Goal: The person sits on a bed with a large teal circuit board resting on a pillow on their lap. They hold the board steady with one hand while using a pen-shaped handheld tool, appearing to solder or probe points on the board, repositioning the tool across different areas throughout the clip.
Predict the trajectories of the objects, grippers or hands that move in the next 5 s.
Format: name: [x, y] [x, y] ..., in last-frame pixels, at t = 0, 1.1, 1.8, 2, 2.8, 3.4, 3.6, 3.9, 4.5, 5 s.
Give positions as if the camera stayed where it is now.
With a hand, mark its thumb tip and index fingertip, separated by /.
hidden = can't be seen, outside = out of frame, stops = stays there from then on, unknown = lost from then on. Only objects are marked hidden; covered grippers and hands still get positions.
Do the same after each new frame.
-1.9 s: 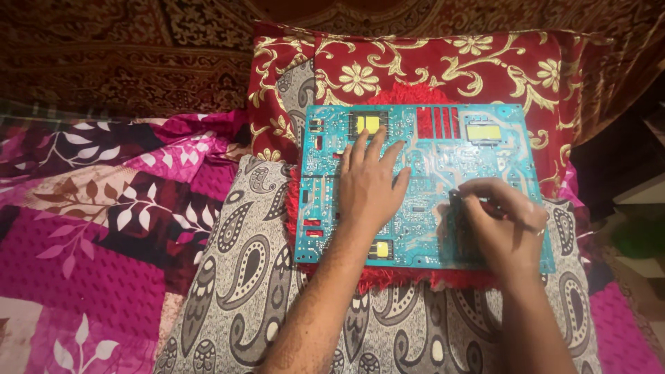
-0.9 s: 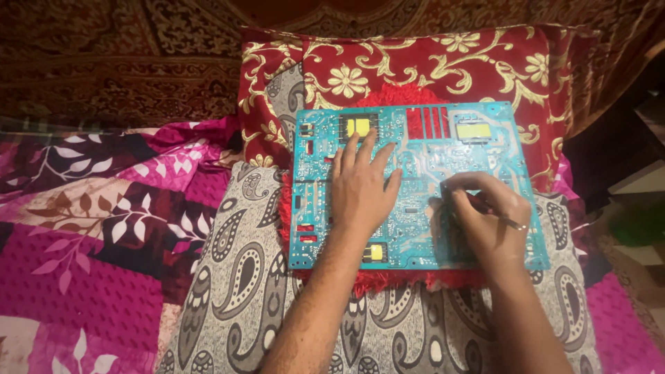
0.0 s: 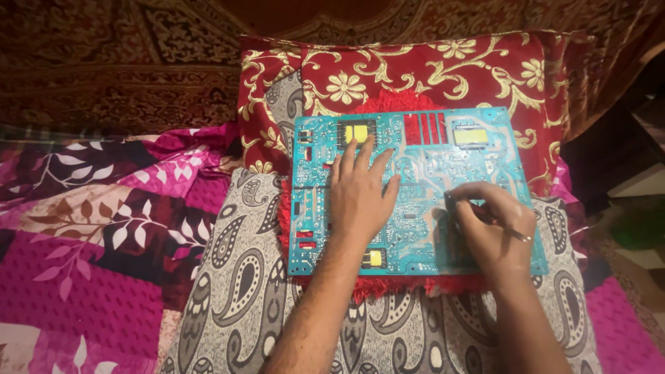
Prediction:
dark red pen-shaped tool: [488, 217] [489, 235] [479, 215] [482, 227] [477, 218] [485, 239] [486, 230] [488, 239] [488, 227] [487, 217]
right hand: [464, 201]/[459, 195] [461, 213]/[459, 201] [454, 197]/[451, 188] [456, 204]/[451, 196] [452, 199]/[450, 191] [458, 213]/[453, 204] [458, 208]/[454, 196] [460, 215]/[458, 205] [459, 206]/[457, 197] [460, 198]/[456, 191]

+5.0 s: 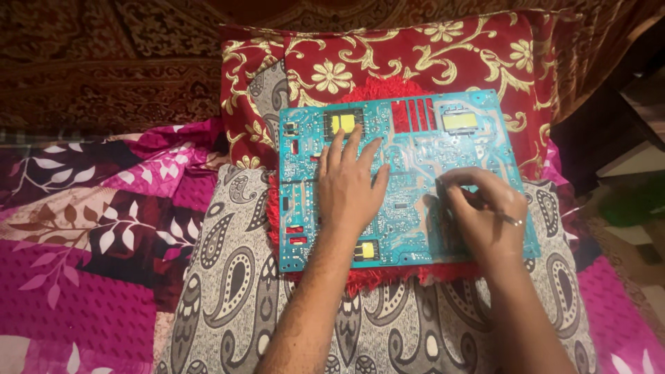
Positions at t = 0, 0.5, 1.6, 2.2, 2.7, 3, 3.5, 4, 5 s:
dark red pen-shaped tool: [479, 203] [475, 201] [477, 220] [472, 206] [465, 206] [464, 204] [465, 207] [467, 210] [477, 204]
right hand: [452, 185]/[448, 178] [448, 184]/[444, 177] [449, 197]/[446, 188] [444, 186]/[440, 179] [439, 186]/[436, 180] [438, 185]/[435, 178] [437, 187]/[435, 183] [437, 192]/[434, 185] [446, 187]/[445, 181]

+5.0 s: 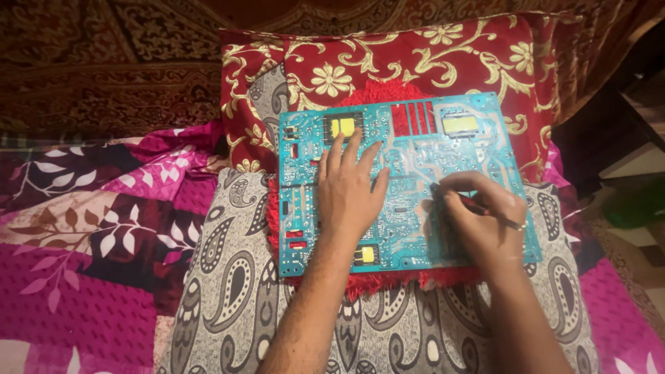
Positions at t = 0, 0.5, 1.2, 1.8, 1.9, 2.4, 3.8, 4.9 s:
right hand: [447, 190]/[446, 183] [447, 186]/[446, 181] [446, 187]/[444, 182] [444, 187]/[443, 177] [445, 186]/[443, 175] [439, 187]/[440, 168] [450, 192]/[448, 178] [447, 187]/[445, 177]

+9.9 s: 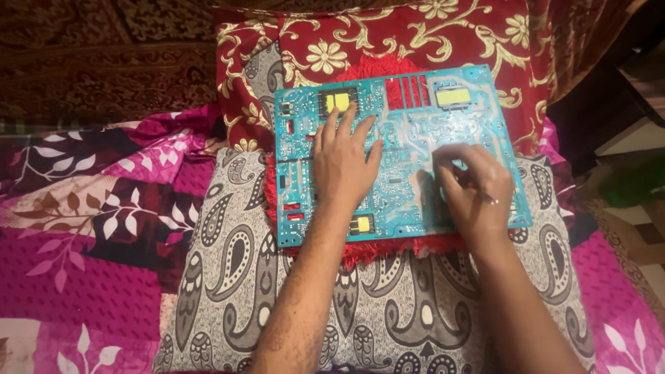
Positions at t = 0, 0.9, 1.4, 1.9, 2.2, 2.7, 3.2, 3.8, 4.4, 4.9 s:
dark red pen-shaped tool: [465, 181] [474, 180] [470, 188] [461, 181] [464, 184] [460, 181] [462, 177] [469, 174] [466, 162] [460, 163]
right hand: [442, 160]/[440, 154] [448, 165]/[444, 154] [444, 168]/[443, 161] [438, 162]/[436, 155] [440, 166]/[437, 157] [436, 161]/[434, 154] [437, 160]/[435, 153] [442, 155]/[444, 138] [441, 149]/[437, 139] [435, 147]/[434, 138]

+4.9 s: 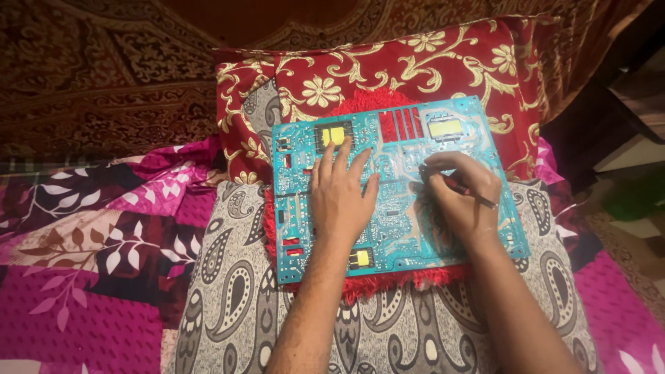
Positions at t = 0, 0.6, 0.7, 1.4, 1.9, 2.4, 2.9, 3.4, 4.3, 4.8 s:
dark red pen-shaped tool: [458, 187] [454, 190] [456, 189] [462, 189] [462, 190] [468, 196] [465, 196] [468, 195] stops
right hand: [433, 172]/[431, 163] [427, 173]/[426, 165] [430, 172]/[428, 165] [442, 174]/[435, 171] [442, 178]/[435, 176] [446, 182]/[435, 184] [445, 183]/[432, 184] [449, 182]/[435, 185] stops

